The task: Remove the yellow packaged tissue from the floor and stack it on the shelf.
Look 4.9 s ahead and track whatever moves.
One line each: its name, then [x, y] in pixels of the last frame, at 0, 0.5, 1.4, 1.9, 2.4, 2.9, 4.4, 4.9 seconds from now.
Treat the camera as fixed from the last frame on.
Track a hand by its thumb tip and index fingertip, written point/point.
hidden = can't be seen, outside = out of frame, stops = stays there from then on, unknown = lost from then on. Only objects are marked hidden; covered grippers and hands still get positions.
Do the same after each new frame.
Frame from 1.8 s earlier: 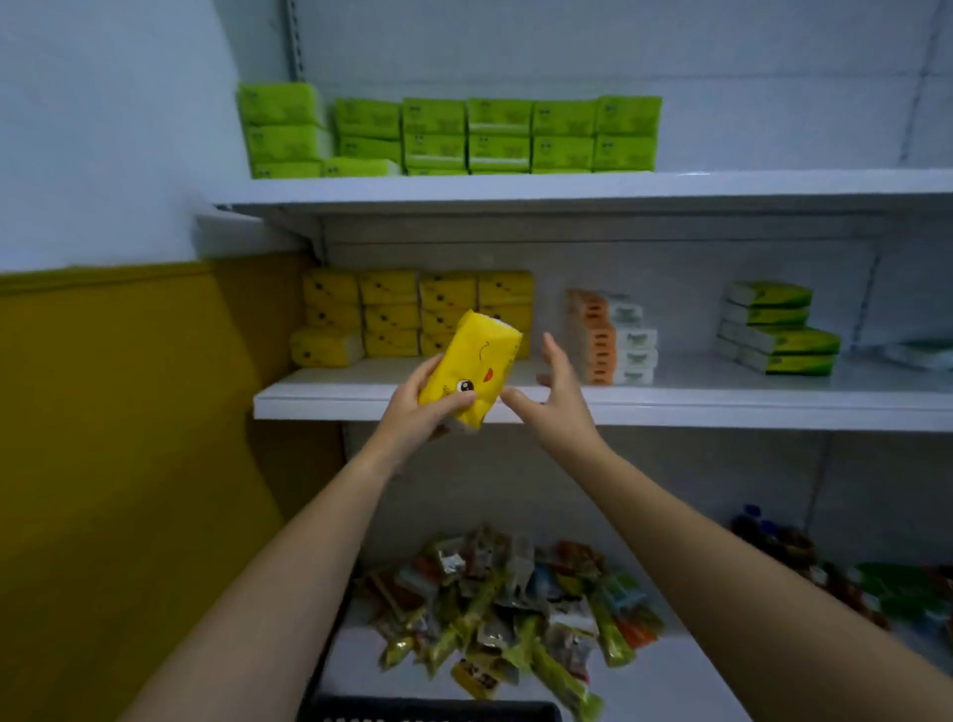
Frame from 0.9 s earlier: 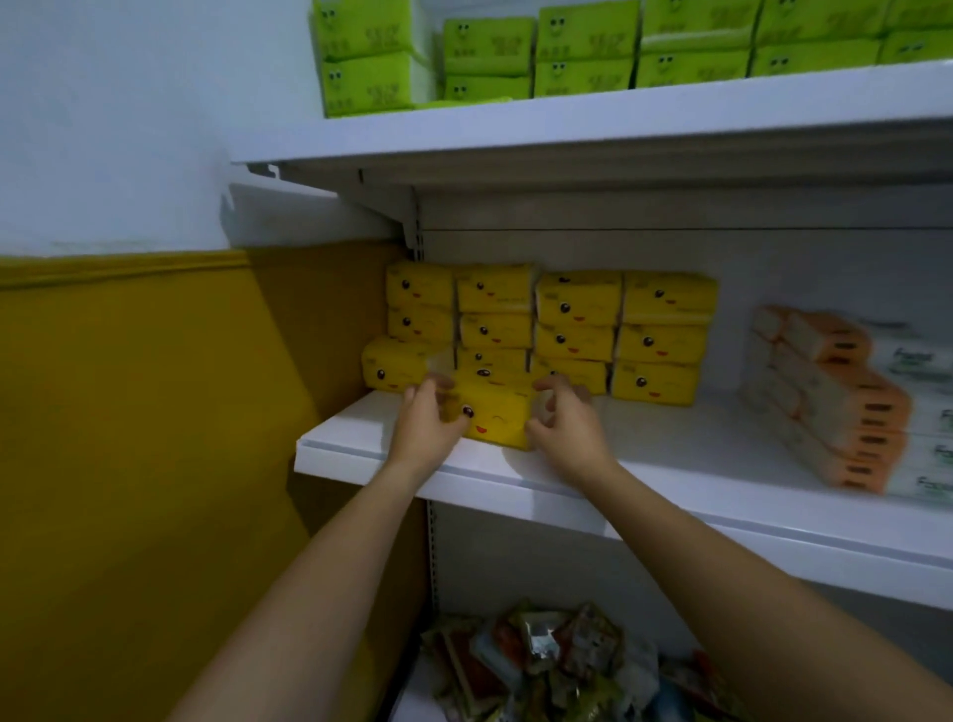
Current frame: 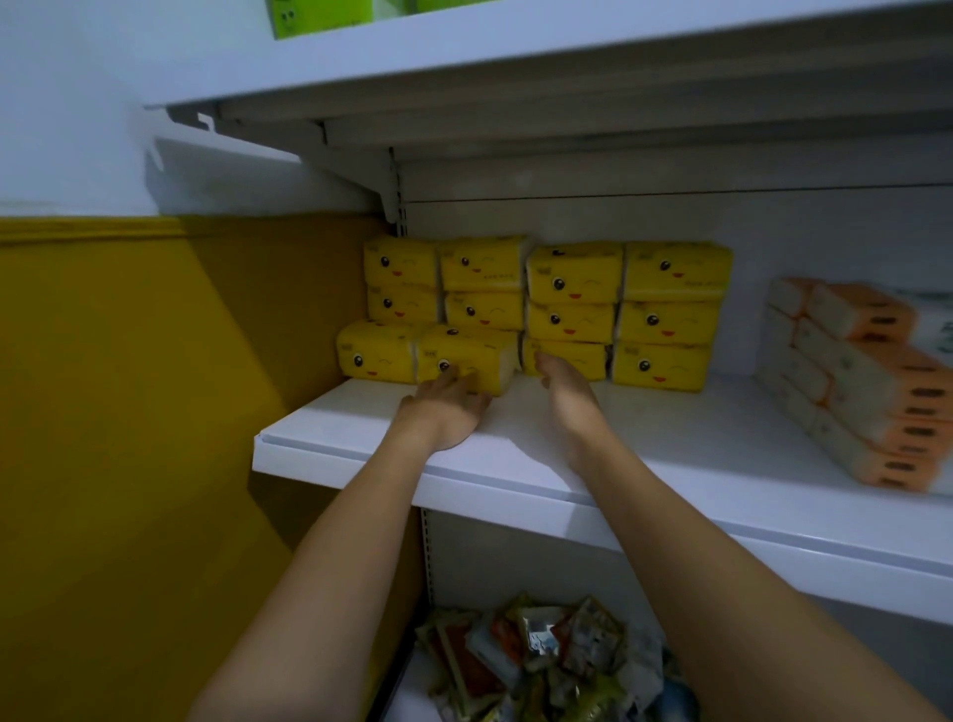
yellow tissue pack with winking face: hidden hidden hidden hidden hidden hidden [413, 341] [380, 312]
left hand: [483, 394]/[471, 375] [494, 411]/[483, 379] unknown
right hand: [540, 353]/[528, 351] [522, 448]/[535, 400] unknown

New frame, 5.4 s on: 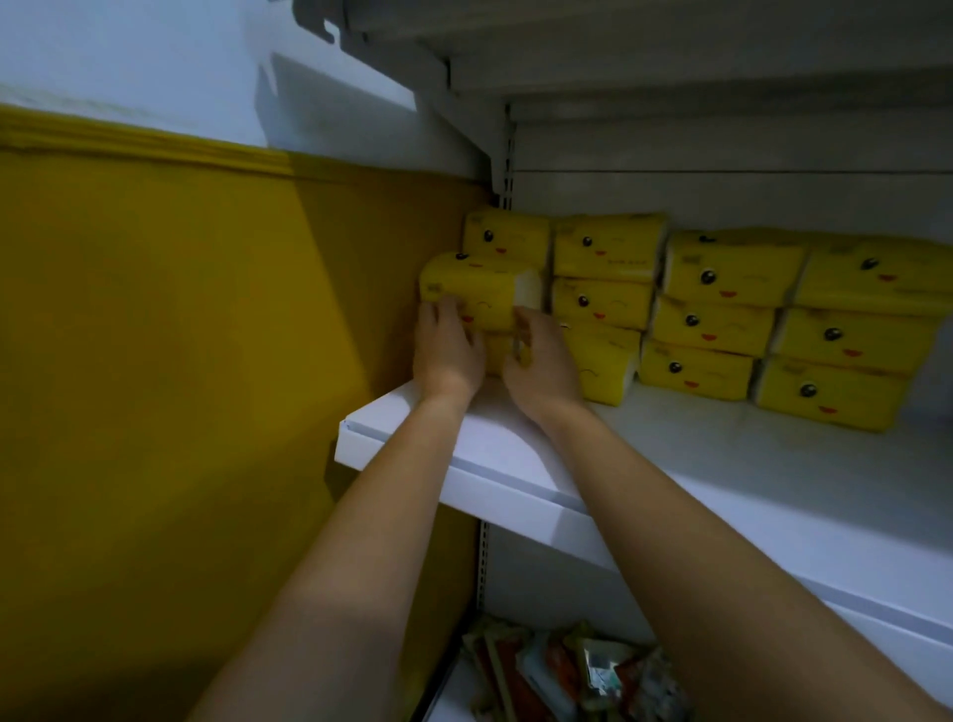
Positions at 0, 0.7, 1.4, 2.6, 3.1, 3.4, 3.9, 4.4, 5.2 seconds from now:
yellow tissue pack with winking face: hidden hidden hidden hidden hidden hidden hidden outside [470, 230]
left hand: [467, 326]/[452, 303] [666, 450]/[634, 391] unknown
right hand: [508, 351]/[515, 308] [725, 558]/[713, 462] unknown

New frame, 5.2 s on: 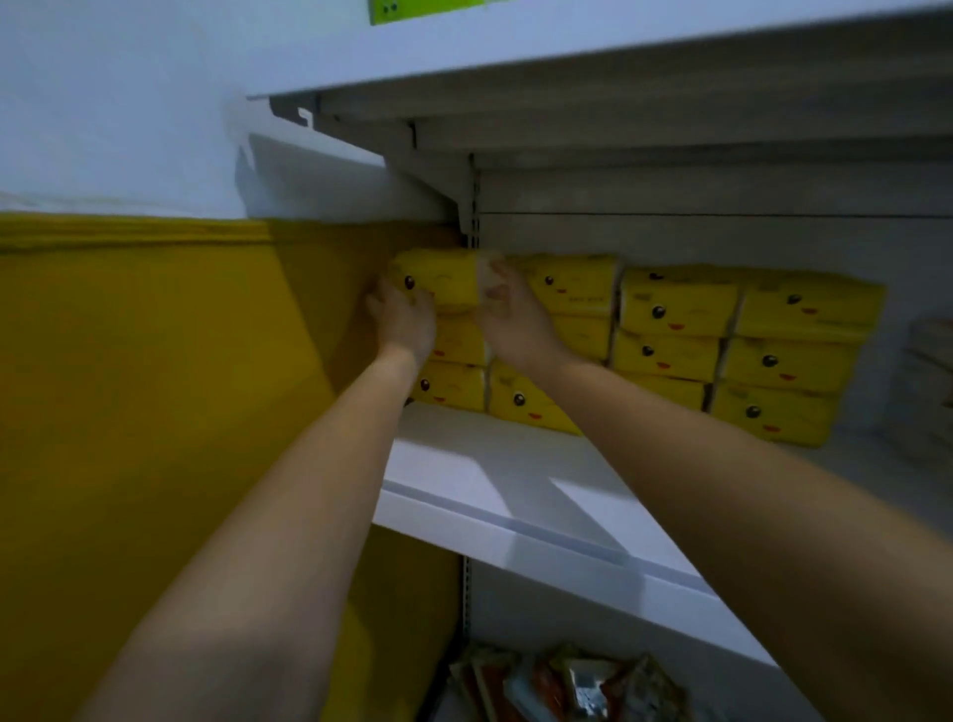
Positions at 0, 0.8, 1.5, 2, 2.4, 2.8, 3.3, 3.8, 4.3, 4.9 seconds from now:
yellow tissue pack with winking face: hidden hidden hidden hidden hidden hidden hidden hidden outside [570, 347]
left hand: [419, 286]/[382, 273] [514, 362]/[492, 339] unknown
right hand: [474, 307]/[492, 262] [613, 429]/[624, 361] unknown

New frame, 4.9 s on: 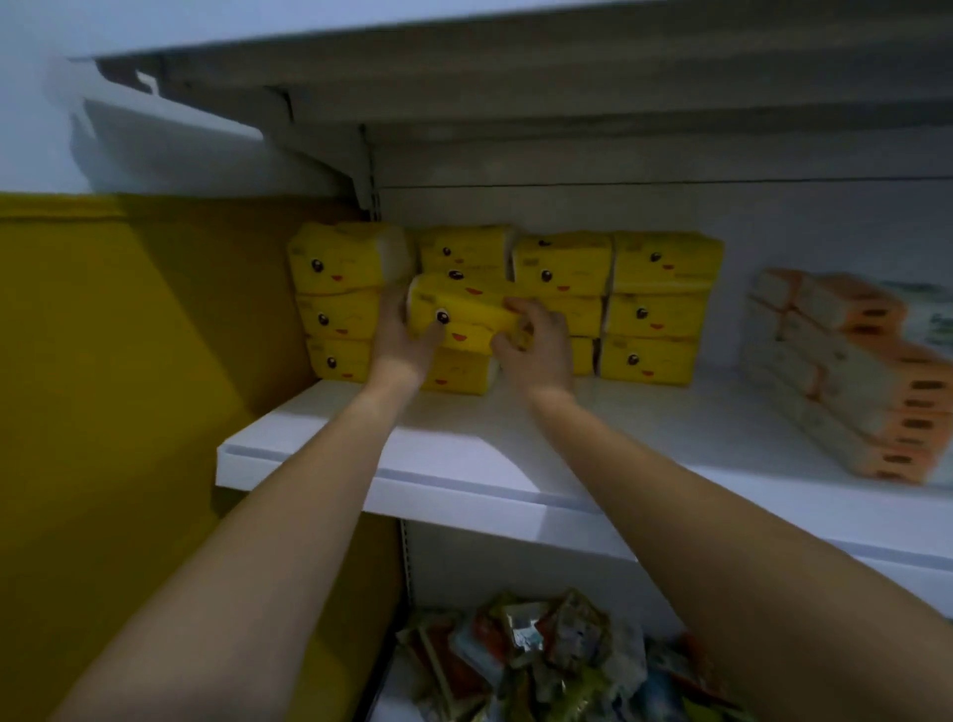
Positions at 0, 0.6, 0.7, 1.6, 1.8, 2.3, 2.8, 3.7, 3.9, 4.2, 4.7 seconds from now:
yellow tissue pack with winking face: [463, 313] [450, 311] [449, 311] hidden hidden hidden hidden hidden hidden hidden [451, 328]
left hand: [439, 327]/[415, 293] [446, 354]/[441, 323] [451, 354]/[442, 322] outside outside unknown
right hand: [500, 333]/[505, 297] [485, 368]/[491, 323] [489, 362]/[502, 315] outside unknown

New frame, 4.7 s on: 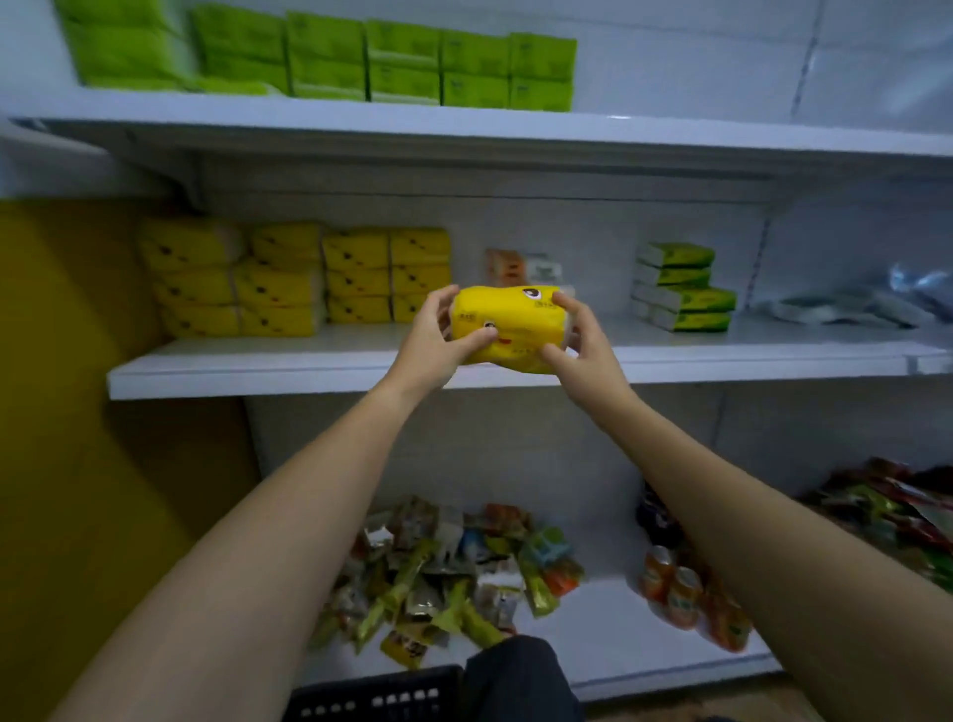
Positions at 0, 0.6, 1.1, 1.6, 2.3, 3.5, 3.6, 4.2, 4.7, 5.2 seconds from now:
yellow tissue pack with winking face: [509, 326] [293, 238] [279, 248] stops
yellow tissue pack with winking face: outside outside outside outside outside outside outside outside outside [933, 565]
left hand: [492, 331]/[456, 285] [260, 233]/[240, 210] [249, 254]/[244, 250] [278, 283]/[262, 259] [527, 368]/[524, 336] outside outside outside outside [863, 534]/[841, 517]
right hand: [542, 348]/[550, 293] [311, 246]/[324, 216] [302, 264]/[314, 231] [317, 307]/[321, 274] [541, 408]/[540, 367] outside outside outside outside outside

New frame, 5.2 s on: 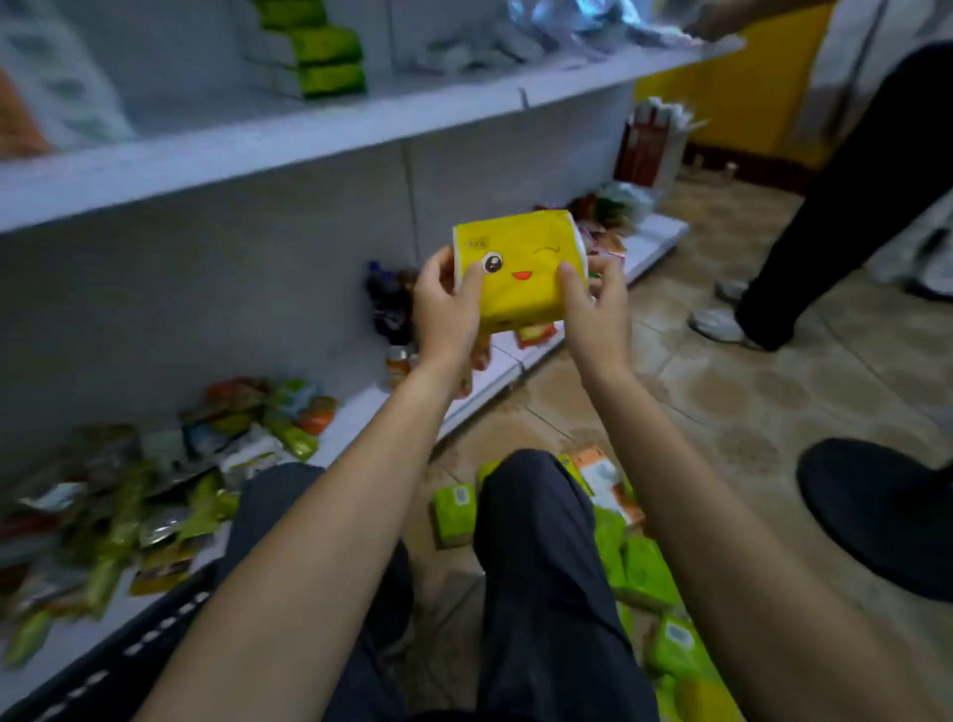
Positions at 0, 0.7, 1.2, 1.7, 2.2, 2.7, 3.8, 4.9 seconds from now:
yellow tissue pack with winking face: [520, 269] outside outside outside outside outside hidden hidden
yellow tissue pack with winking face: hidden hidden hidden hidden hidden hidden outside [671, 559]
left hand: [477, 265]/[465, 256] outside outside outside outside [117, 202]/[115, 163] [669, 691]/[652, 666] [645, 524]/[625, 513]
right hand: [561, 260]/[568, 267] outside outside outside outside [168, 252]/[189, 218] [723, 718]/[731, 720] [720, 564]/[712, 573]

